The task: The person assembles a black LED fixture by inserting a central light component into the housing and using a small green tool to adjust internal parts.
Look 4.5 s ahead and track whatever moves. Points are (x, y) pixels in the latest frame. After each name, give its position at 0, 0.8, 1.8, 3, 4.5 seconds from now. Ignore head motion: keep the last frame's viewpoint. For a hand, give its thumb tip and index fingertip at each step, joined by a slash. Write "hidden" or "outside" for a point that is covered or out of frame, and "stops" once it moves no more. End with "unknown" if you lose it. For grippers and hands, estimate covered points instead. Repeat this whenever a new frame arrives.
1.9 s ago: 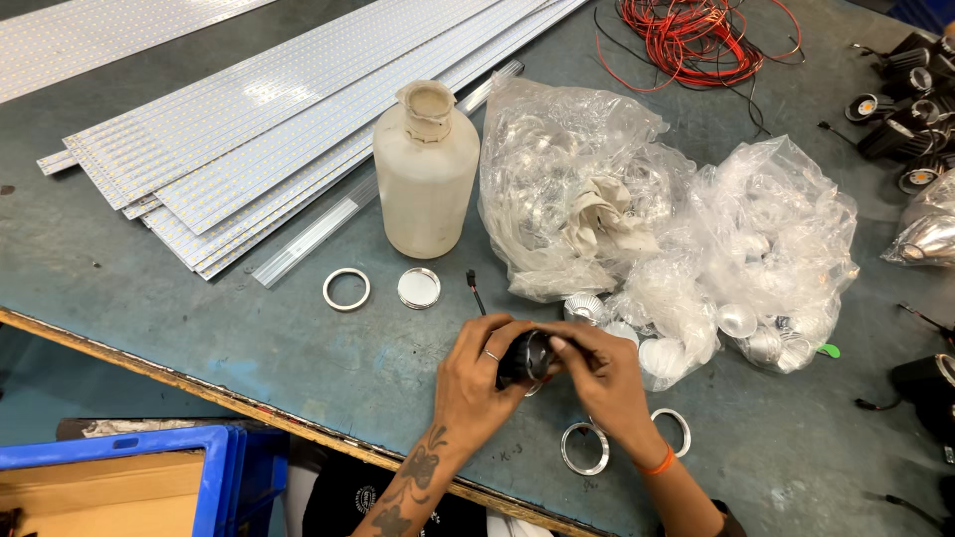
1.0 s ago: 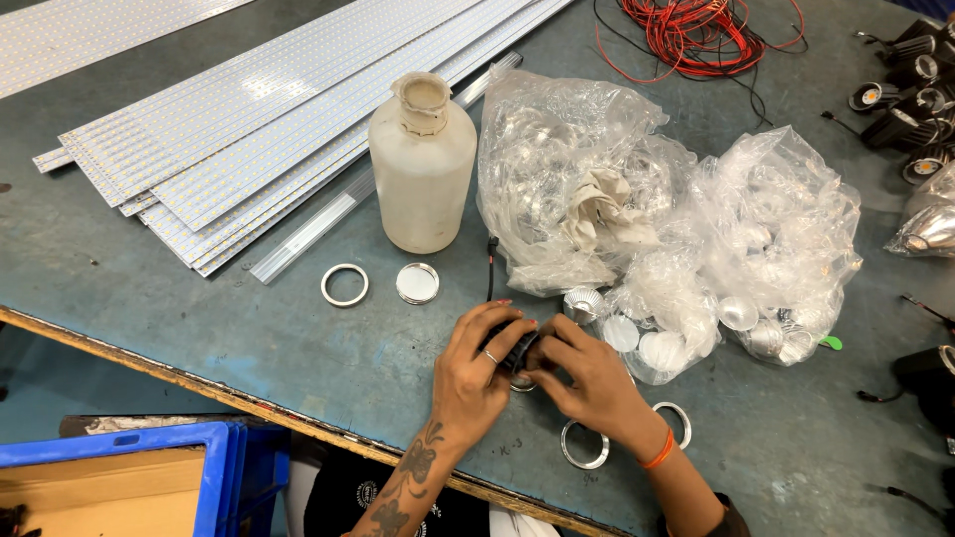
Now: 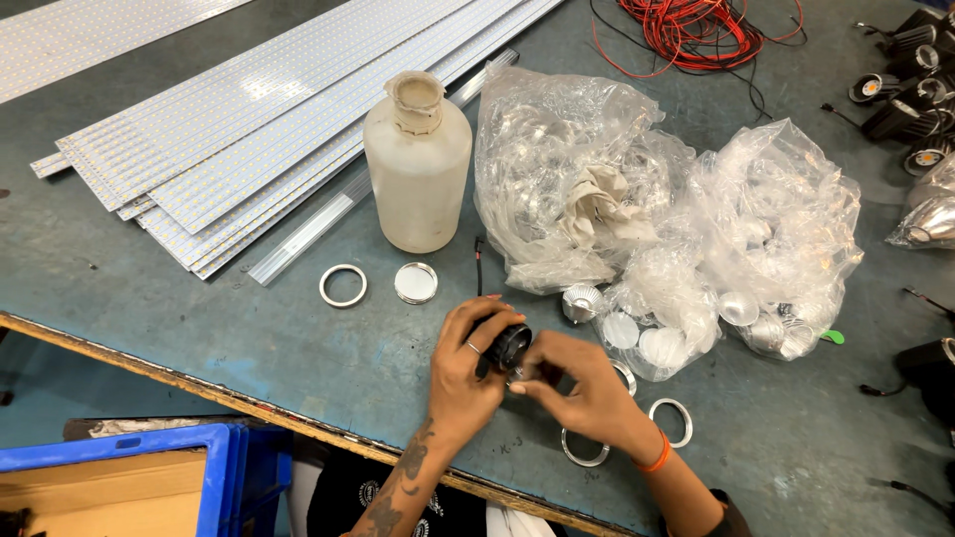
black cylindrical LED housing: (504, 346) (505, 349) (496, 330) (535, 360) (606, 236)
left hand: (507, 360)/(515, 317) (507, 364)/(515, 317) (527, 349)/(490, 297) (539, 380)/(538, 329) (589, 211)/(637, 214)
right hand: (514, 387)/(530, 375) (514, 377)/(516, 358) (553, 338)/(551, 328) (559, 343)/(567, 335) (703, 293)/(675, 300)

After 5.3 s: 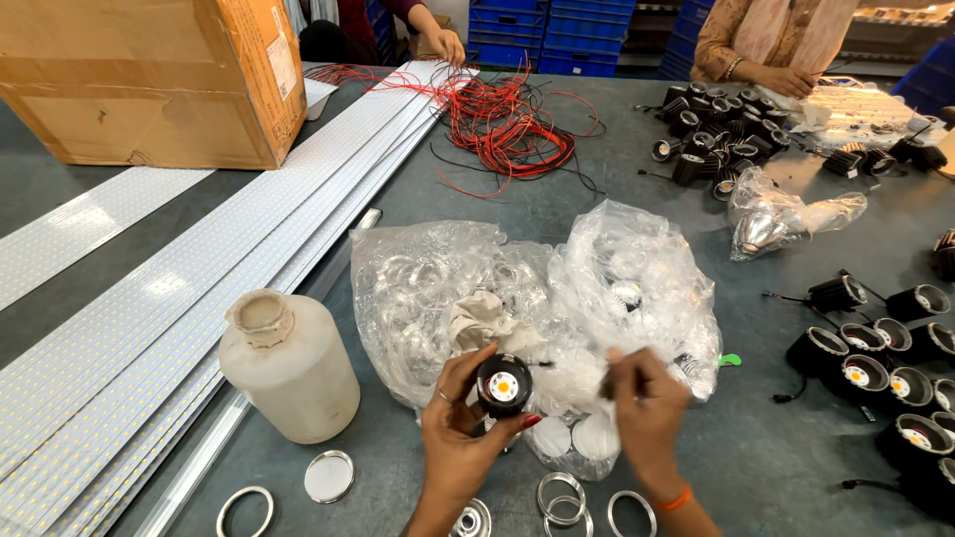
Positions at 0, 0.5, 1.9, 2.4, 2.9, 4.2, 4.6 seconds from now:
black cylindrical LED housing: (503, 386) (512, 396) (547, 428) (551, 427) (565, 433) (673, 435) (669, 433)
small green blade tool: (730, 359) (730, 359) (730, 359) (730, 359) (750, 387) (646, 400) (634, 409)
clear plastic bag of silver reflector cups: (636, 295) (639, 300) (597, 286) (615, 279) stops
left hand: (527, 417)/(496, 346) (525, 417)/(503, 367) (533, 445)/(553, 415) (537, 441)/(560, 411) (554, 449)/(573, 414) (675, 415)/(668, 397) (659, 414)/(660, 399)
right hand: (614, 353)/(611, 373) (632, 350)/(665, 324) (577, 379)/(567, 339) (776, 388)/(759, 358) (764, 393)/(757, 377) (688, 401)/(686, 390) (687, 407)/(684, 396)

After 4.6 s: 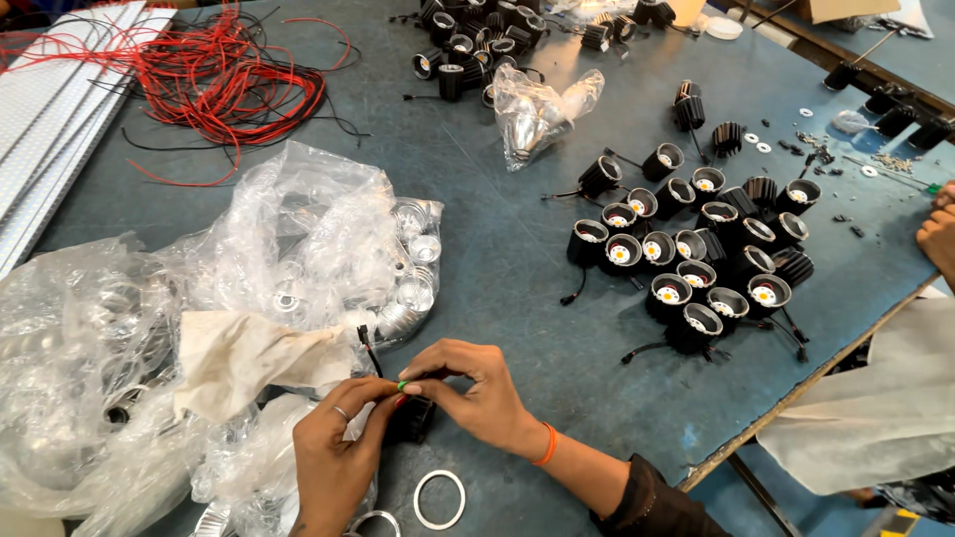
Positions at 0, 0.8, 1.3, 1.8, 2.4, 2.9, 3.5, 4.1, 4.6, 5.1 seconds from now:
black cylindrical LED housing: (409, 418) (397, 416) (401, 412) (393, 426) (391, 418) (405, 408) (401, 411) (404, 397) (401, 405) (402, 413)
small green blade tool: (404, 386) (414, 413) (412, 444) (415, 439) (432, 424) (482, 319) (429, 394) (429, 379) (428, 390) (429, 402)
left hand: (396, 401)/(391, 384) (374, 398)/(370, 389) (392, 406)/(384, 403) (385, 379)/(370, 347) (407, 370)/(395, 329) (433, 418)/(421, 381) (404, 374)/(397, 380) (406, 356)/(401, 363) (401, 365)/(394, 375) (404, 382)/(395, 384)
right hand: (414, 385)/(408, 374) (423, 396)/(404, 387) (421, 410)/(397, 366) (429, 419)/(408, 373) (437, 404)/(419, 403) (497, 318)/(481, 326) (439, 397)/(441, 387) (436, 382)/(435, 375) (437, 390)/(434, 389) (434, 398)/(431, 397)

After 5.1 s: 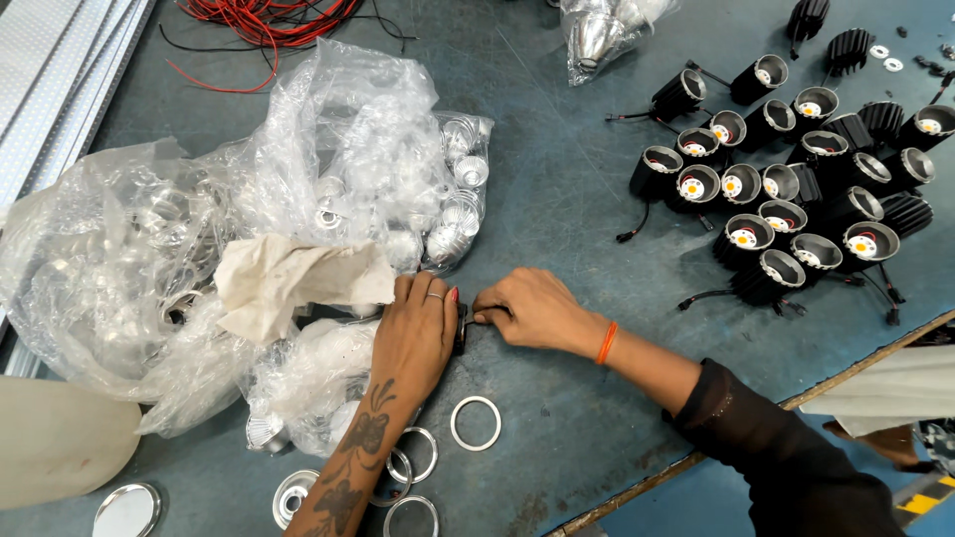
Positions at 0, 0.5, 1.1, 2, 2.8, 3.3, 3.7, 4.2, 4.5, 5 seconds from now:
black cylindrical LED housing: (452, 327) (455, 342) (455, 332) (454, 340) (445, 330) (429, 334) (423, 335) stops
small green blade tool: (479, 318) (486, 323) (476, 310) (480, 323) (474, 309) (484, 325) (481, 326) (459, 336) (491, 354) (453, 315)
left hand: (455, 297)/(446, 298) (460, 326)/(453, 317) (454, 302)/(447, 292) (459, 323)/(456, 309) (434, 296)/(438, 308) (408, 300)/(428, 308) (395, 297)/(422, 310) (397, 301)/(419, 311) (390, 307)/(419, 311) (395, 301)/(421, 306)
right hand: (483, 315)/(480, 315) (485, 329)/(481, 326) (489, 315)/(484, 306) (480, 336)/(477, 330) (482, 316)/(481, 306) (464, 325)/(464, 319) (458, 335)/(455, 325) (446, 346)/(450, 355) (452, 346)/(462, 360) (459, 318)/(462, 312)

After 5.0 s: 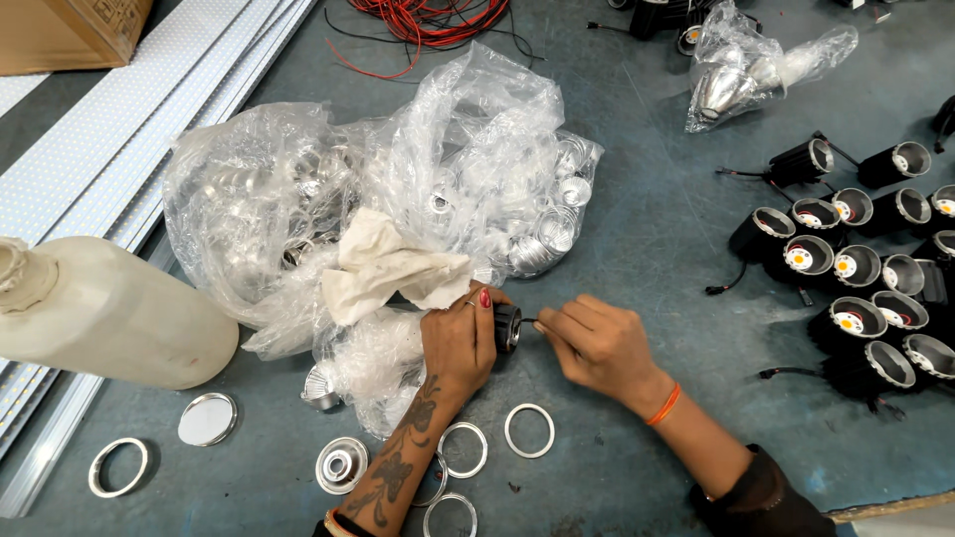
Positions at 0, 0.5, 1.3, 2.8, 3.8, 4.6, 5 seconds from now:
small green blade tool: (536, 321) (552, 338) (544, 327) (554, 340) (569, 311) (597, 300) (593, 305)
left hand: (486, 293)/(505, 305) (488, 300)/(502, 310) (487, 299)/(505, 308) (486, 304)/(504, 312) (509, 300)/(504, 301) (499, 293)/(497, 298) (525, 319)/(525, 300)
right hand: (540, 326)/(545, 320) (532, 336)/(529, 329) (536, 328)/(540, 321) (532, 337)/(534, 331) (547, 309)/(538, 309) (576, 288)/(569, 285) (573, 292)/(571, 285)

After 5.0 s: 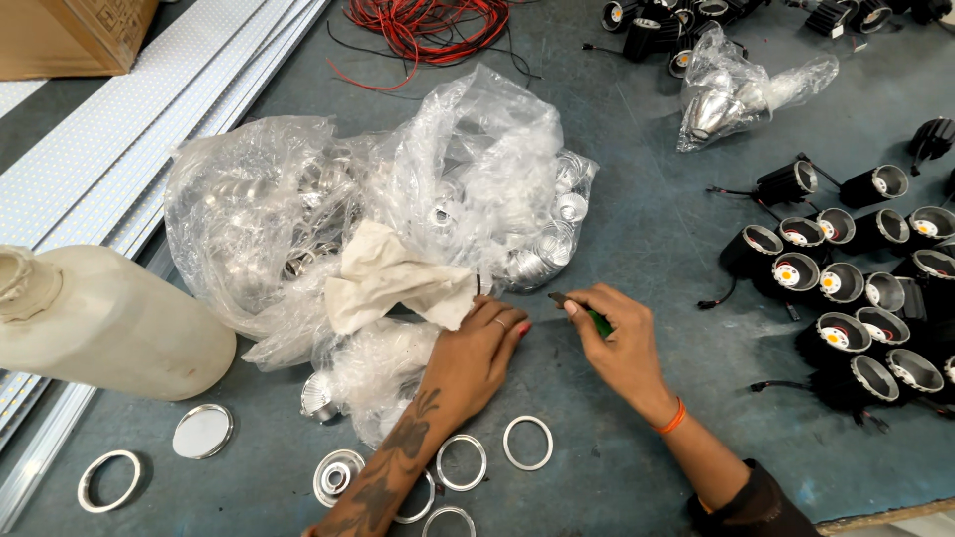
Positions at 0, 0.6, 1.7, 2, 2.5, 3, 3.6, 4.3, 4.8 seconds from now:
black cylindrical LED housing: (500, 352) (505, 354) (510, 328) (513, 317) (503, 329) (503, 327) (504, 322) (509, 330) (507, 330)
small green blade tool: (589, 315) (597, 311) (567, 328) (549, 316) (559, 332) (533, 341) (533, 318) (558, 341) (563, 368)
left hand: (523, 328)/(523, 310) (473, 364)/(512, 327) (529, 297)/(517, 297) (528, 287)/(516, 295) (500, 281)/(503, 305) (493, 287)/(502, 309) (497, 284)/(505, 304) (504, 296)/(501, 313) (498, 292)/(507, 307)
right hand: (570, 302)/(567, 295) (580, 298)/(577, 291) (551, 327)/(551, 320) (545, 320)/(540, 310) (547, 330)/(534, 326) (524, 346)/(519, 344) (546, 328)/(541, 321) (543, 340)/(535, 338) (532, 348)/(530, 348)

